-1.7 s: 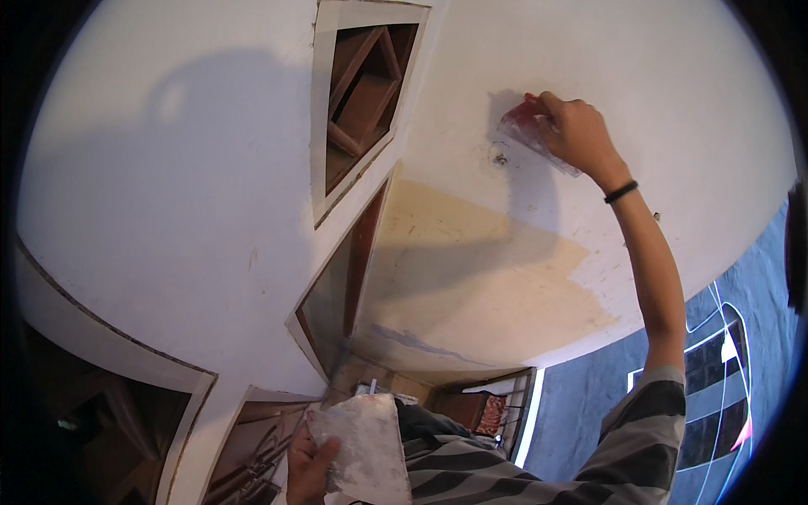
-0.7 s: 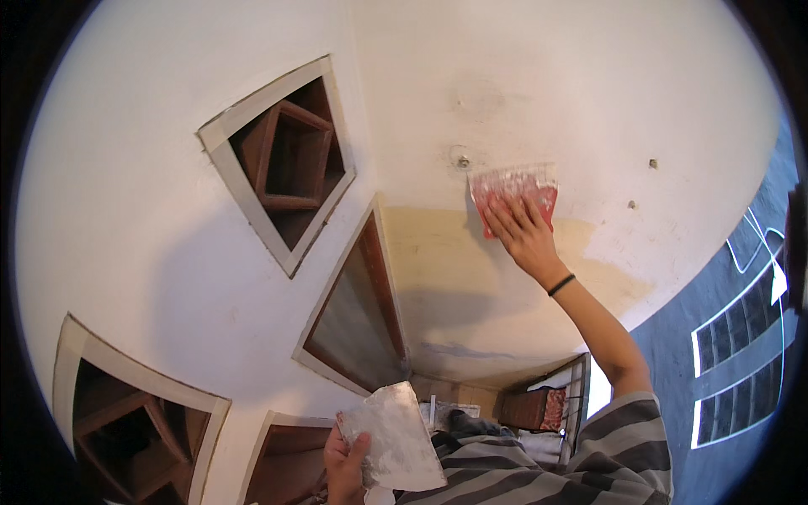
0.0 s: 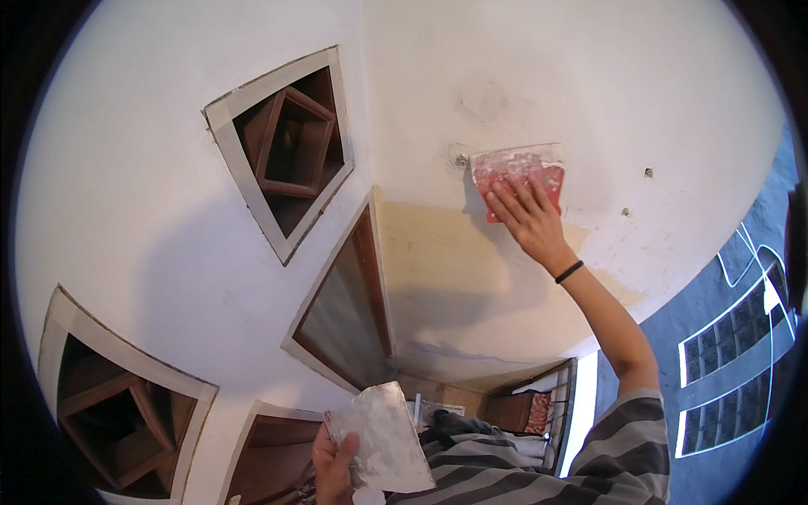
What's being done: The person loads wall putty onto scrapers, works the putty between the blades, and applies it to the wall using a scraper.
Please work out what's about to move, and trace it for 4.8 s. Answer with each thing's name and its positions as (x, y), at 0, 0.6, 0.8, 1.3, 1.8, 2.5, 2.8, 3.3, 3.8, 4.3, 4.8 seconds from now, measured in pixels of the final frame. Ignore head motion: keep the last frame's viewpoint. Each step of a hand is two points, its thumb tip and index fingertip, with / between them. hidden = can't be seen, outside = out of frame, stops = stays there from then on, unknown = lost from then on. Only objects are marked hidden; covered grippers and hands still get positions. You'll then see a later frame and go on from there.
red plastic putty scraper: (518, 178) (477, 208) (453, 317) (507, 319) (494, 369) (502, 333) (496, 370) (526, 152) (493, 125) (498, 115) (455, 110)
white putty-coated scraper: (381, 441) (385, 420) (387, 391) (398, 393) (409, 405) (407, 401) (410, 391) (398, 409) (406, 409) stops
left hand: (357, 436)/(348, 413) (362, 415)/(351, 395) (360, 386)/(355, 367) (369, 380)/(368, 358) (380, 391)/(378, 368) (382, 390)/(377, 368) (386, 377)/(382, 359) (378, 398)/(375, 385) (388, 401)/(383, 387) stops
right hand: (510, 222)/(494, 196) (512, 224)/(497, 215) (481, 369)/(461, 361) (538, 331)/(531, 327) (497, 337)/(485, 327) (509, 302)/(499, 287) (493, 339)/(481, 327) (552, 175)/(535, 156) (519, 168)/(489, 155) (528, 156)/(500, 144) (484, 149)/(461, 144)

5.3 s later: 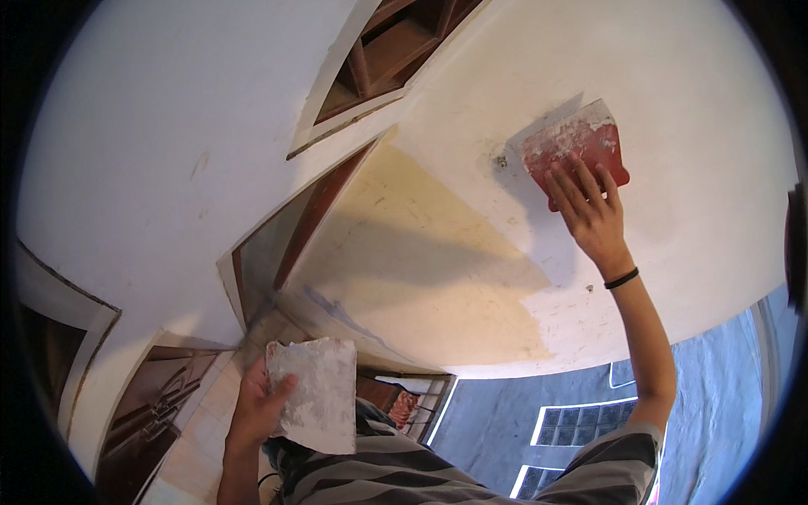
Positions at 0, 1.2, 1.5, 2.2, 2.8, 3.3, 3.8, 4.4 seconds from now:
red plastic putty scraper: (574, 151) (579, 173) (540, 139) (544, 219) (528, 238) (571, 219) (553, 198) (551, 208)
white putty-coated scraper: (314, 394) (305, 395) (314, 393) (308, 383) (292, 390) (285, 385) (275, 376) (271, 390)
left hand: (298, 376)/(292, 351) (290, 378)/(287, 356) (296, 377)/(292, 354) (290, 367)/(288, 345) (270, 376)/(267, 348) (263, 373)/(253, 344) (249, 364)/(241, 331) (248, 383)/(240, 347)
right hand: (563, 200)/(554, 174) (565, 216)/(562, 195) (538, 193)/(529, 170) (559, 252)/(559, 230) (557, 248)/(553, 240) (541, 227)/(553, 202) (511, 200)/(526, 179) (514, 223)/(523, 196)

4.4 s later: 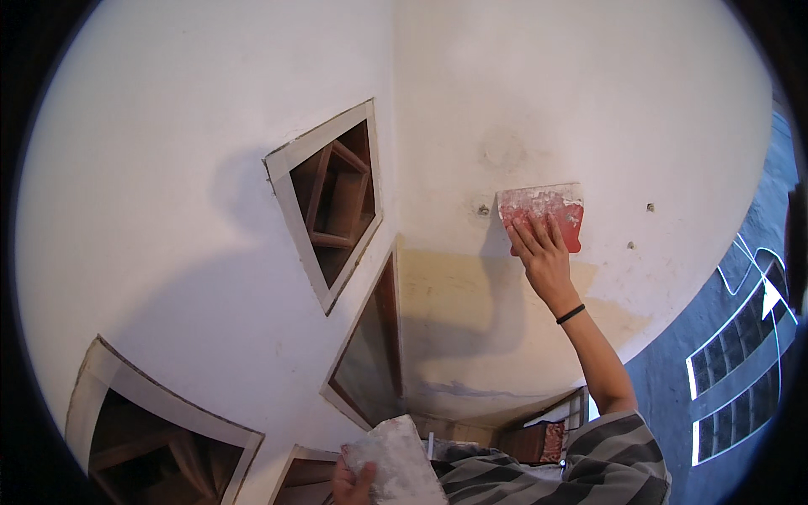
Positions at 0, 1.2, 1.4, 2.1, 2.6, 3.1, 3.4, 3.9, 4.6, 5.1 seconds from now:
red plastic putty scraper: (542, 215) (550, 198) (551, 158) (527, 233) (514, 363) (527, 380) (526, 349) (525, 335) (518, 348) (511, 393)
white putty-coated scraper: (395, 465) (402, 463) (411, 462) (413, 456) (451, 413) (462, 421) (464, 414) (464, 414) (466, 421) (448, 457)
left hand: (374, 464)/(362, 444) (381, 463)/(368, 440) (389, 460)/(377, 439) (393, 451)/(372, 431) (434, 406)/(430, 395) (447, 412)/(439, 398) (442, 407)/(426, 397) (440, 415)/(422, 406) (445, 420)/(422, 410) (433, 457)/(415, 451)
right hand: (523, 248)/(513, 224) (528, 223)/(519, 196) (526, 183)/(521, 157) (510, 264)/(499, 240) (534, 390)/(530, 370) (536, 405)/(530, 393) (544, 332)/(541, 333) (538, 310)/(533, 304) (514, 321)/(501, 302) (517, 375)/(511, 372)

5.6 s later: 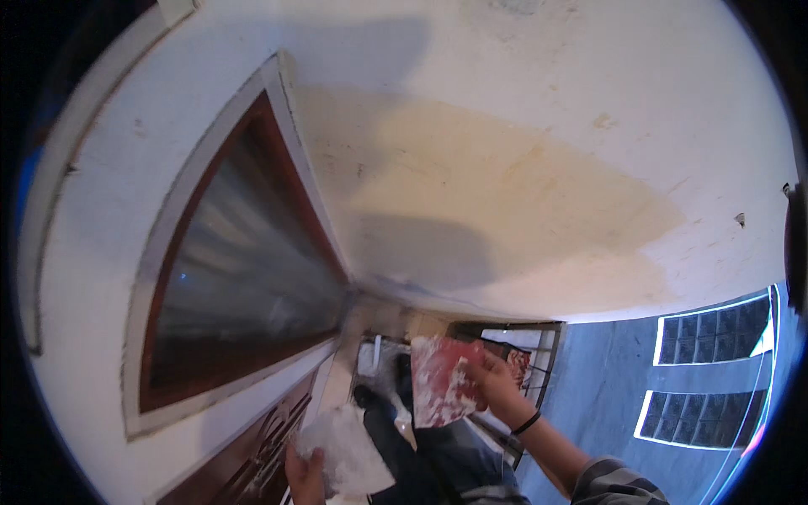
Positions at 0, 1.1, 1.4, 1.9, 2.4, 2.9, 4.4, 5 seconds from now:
red plastic putty scraper: (446, 380) (466, 370) (465, 345) (401, 373) (386, 369) (388, 373) (384, 377) (391, 380)
white putty-coated scraper: (343, 452) (355, 421) (363, 414) (375, 420) (385, 429) (387, 429) (382, 435) (383, 435)
left hand: (320, 457)/(301, 441) (331, 419)/(307, 393) (338, 410)/(326, 392) (363, 420)/(356, 422) (376, 431)/(367, 434) (377, 431)/(370, 435) (374, 437)/(366, 439) (374, 437)/(366, 440)
right hand: (463, 369)/(458, 362) (489, 359)/(491, 343) (484, 333)/(484, 321) (404, 364)/(407, 361) (382, 356)/(387, 358) (385, 364)/(389, 363) (385, 366)/(386, 365) (391, 369)/(394, 367)

